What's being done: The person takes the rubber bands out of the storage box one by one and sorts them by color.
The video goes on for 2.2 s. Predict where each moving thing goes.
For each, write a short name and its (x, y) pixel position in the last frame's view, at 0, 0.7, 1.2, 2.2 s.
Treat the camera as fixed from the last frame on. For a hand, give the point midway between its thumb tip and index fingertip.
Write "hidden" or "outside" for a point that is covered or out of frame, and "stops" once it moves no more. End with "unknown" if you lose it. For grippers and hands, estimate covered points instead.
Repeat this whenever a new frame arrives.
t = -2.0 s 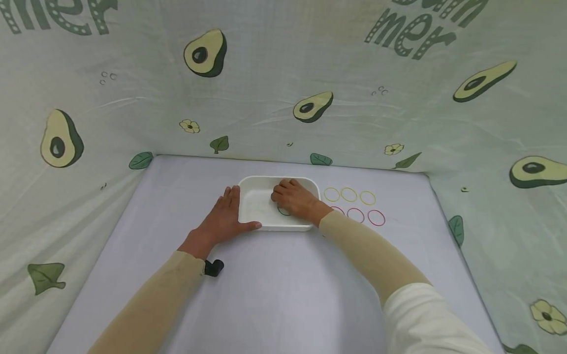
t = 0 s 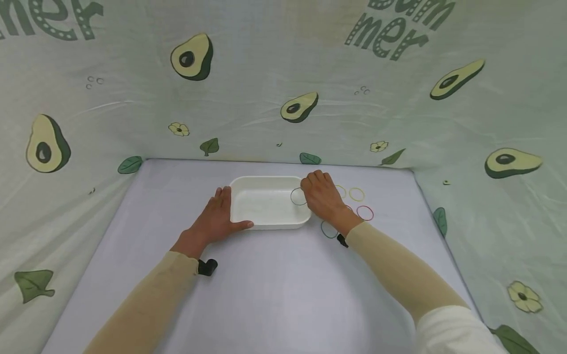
green rubber band: (299, 197) (352, 211) (371, 230) (374, 232)
right hand: (310, 187) (366, 205) (386, 224) (381, 219)

